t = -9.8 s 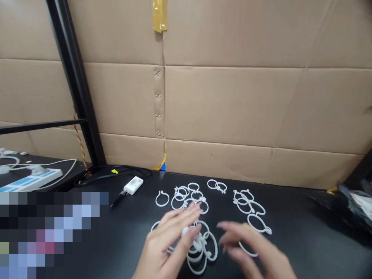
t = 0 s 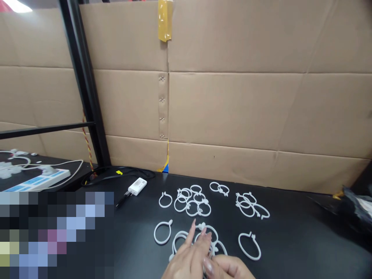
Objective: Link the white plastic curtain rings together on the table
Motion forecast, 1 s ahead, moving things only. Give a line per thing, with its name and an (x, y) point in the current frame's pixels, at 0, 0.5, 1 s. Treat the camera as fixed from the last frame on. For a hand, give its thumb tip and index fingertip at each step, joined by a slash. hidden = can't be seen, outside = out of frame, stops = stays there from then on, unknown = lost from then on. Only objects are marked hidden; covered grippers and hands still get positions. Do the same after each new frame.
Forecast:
bunch of white curtain rings: (205, 246) (211, 251) (212, 252)
white plastic curtain ring: hidden (228, 217) (245, 206)
left hand: (202, 252)/(211, 233) (209, 250)/(210, 218) (207, 250)/(209, 219)

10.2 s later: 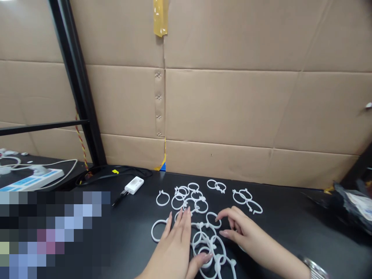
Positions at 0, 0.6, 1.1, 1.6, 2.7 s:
large white curtain ring: hidden (245, 241) (245, 241) (236, 230) hidden
left hand: (205, 255)/(198, 215) (200, 238)/(199, 206) (201, 241)/(202, 211) (182, 206)/(185, 198) (215, 244)/(209, 268)
right hand: (226, 227)/(220, 220) (246, 234)/(245, 229) (262, 236)/(247, 229) (250, 236)/(247, 230) (235, 274)/(223, 251)

